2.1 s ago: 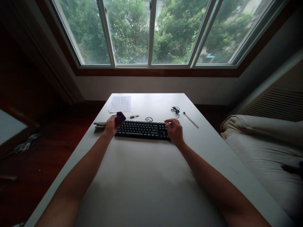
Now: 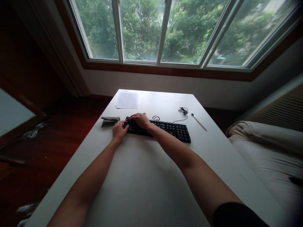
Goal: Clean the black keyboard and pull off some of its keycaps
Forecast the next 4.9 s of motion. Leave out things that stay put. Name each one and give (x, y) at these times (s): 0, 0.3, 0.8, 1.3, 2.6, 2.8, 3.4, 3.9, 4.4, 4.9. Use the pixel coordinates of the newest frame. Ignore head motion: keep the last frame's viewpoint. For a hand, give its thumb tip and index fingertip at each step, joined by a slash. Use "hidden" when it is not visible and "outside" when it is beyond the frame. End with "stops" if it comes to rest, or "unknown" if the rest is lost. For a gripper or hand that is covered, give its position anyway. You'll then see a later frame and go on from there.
small purple cleaning cloth: (130, 120) (142, 123) (162, 125) (174, 116) (126, 121) (127, 121) (155, 123) (169, 123) (130, 121) (132, 122)
right hand: (135, 120)/(130, 120) (145, 121)/(139, 121) (168, 125)/(160, 124) (176, 118)/(172, 115) (126, 118)/(124, 117) (127, 119)/(126, 119) (155, 124)/(152, 122) (170, 122)/(167, 121) (131, 121)/(128, 118) (132, 122)/(130, 120)

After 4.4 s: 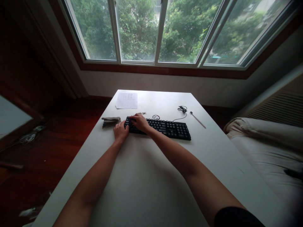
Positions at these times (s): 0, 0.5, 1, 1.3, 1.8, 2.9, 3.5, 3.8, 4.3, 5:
small purple cleaning cloth: (131, 121) (133, 121) (156, 124) (175, 125) (172, 126) (191, 127) (190, 129) (181, 131) stops
right hand: (132, 120)/(130, 118) (134, 121)/(131, 120) (156, 124)/(154, 122) (176, 125)/(173, 123) (174, 126)/(172, 124) (193, 126)/(190, 124) (188, 126)/(189, 128) (181, 128)/(180, 128) stops

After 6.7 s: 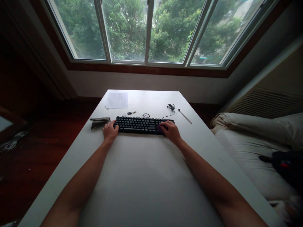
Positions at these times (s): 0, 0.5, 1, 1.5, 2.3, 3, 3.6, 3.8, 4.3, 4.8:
small purple cleaning cloth: (160, 128) (148, 126) (148, 120) (143, 122) (142, 125) (145, 124) (145, 121) (150, 120) (142, 123) (139, 126)
right hand: (161, 127)/(160, 125) (148, 125)/(147, 125) (149, 120)/(146, 118) (143, 123)/(140, 120) (142, 125)/(140, 125) (147, 125)/(143, 126) (146, 123)/(143, 121) (151, 120)/(149, 118) (143, 124)/(141, 123) (141, 126)/(139, 125)

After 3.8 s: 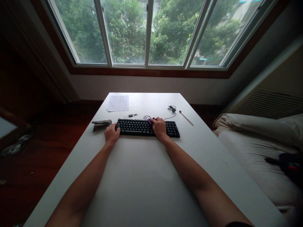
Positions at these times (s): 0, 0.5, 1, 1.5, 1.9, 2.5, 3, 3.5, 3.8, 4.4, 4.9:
small purple cleaning cloth: (151, 122) (142, 126) (140, 128) (138, 129) (143, 125) (137, 124) (130, 130) (135, 123) (128, 126) (127, 128) (133, 124)
right hand: (152, 122)/(150, 120) (144, 126)/(142, 125) (142, 128)/(139, 127) (140, 130)/(136, 129) (145, 126)/(142, 124) (139, 124)/(136, 123) (132, 130)/(128, 130) (136, 122)/(133, 122) (130, 125)/(127, 126) (128, 128)/(126, 129) (134, 125)/(131, 124)

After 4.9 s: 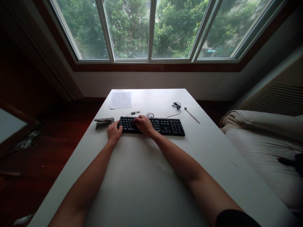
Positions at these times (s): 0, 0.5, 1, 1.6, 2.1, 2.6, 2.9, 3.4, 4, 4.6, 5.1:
small purple cleaning cloth: (135, 122) (142, 119) (134, 124) (131, 127) (139, 121) (135, 123) (136, 123) (133, 122) (127, 127) stops
left hand: (121, 126)/(120, 121) (121, 126)/(120, 121) (121, 126)/(120, 121) (121, 126)/(120, 121) (121, 126)/(120, 121) (121, 126)/(120, 121) (121, 126)/(120, 121) (124, 125)/(126, 122) (125, 124)/(124, 127) (125, 125)/(124, 127) (131, 129)/(130, 125)
right hand: (137, 123)/(134, 122) (143, 119)/(141, 119) (136, 124)/(134, 124) (133, 128)/(130, 128) (140, 120)/(139, 120) (137, 123)/(135, 123) (137, 122)/(135, 121) (135, 125)/(131, 122) (131, 128)/(127, 124) (140, 122)/(136, 121) (139, 123)/(136, 121)

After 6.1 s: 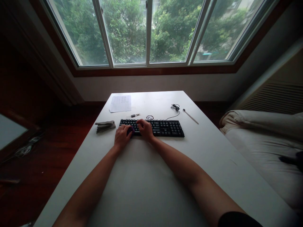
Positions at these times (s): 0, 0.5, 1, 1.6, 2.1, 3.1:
small purple cleaning cloth: (130, 131) (128, 130) (125, 129) (129, 131) (120, 130) (117, 127)
left hand: (131, 132)/(132, 127) (125, 129)/(127, 126) (123, 130)/(127, 131) (130, 131)/(131, 129) (120, 129)/(122, 128) (116, 126)/(118, 124)

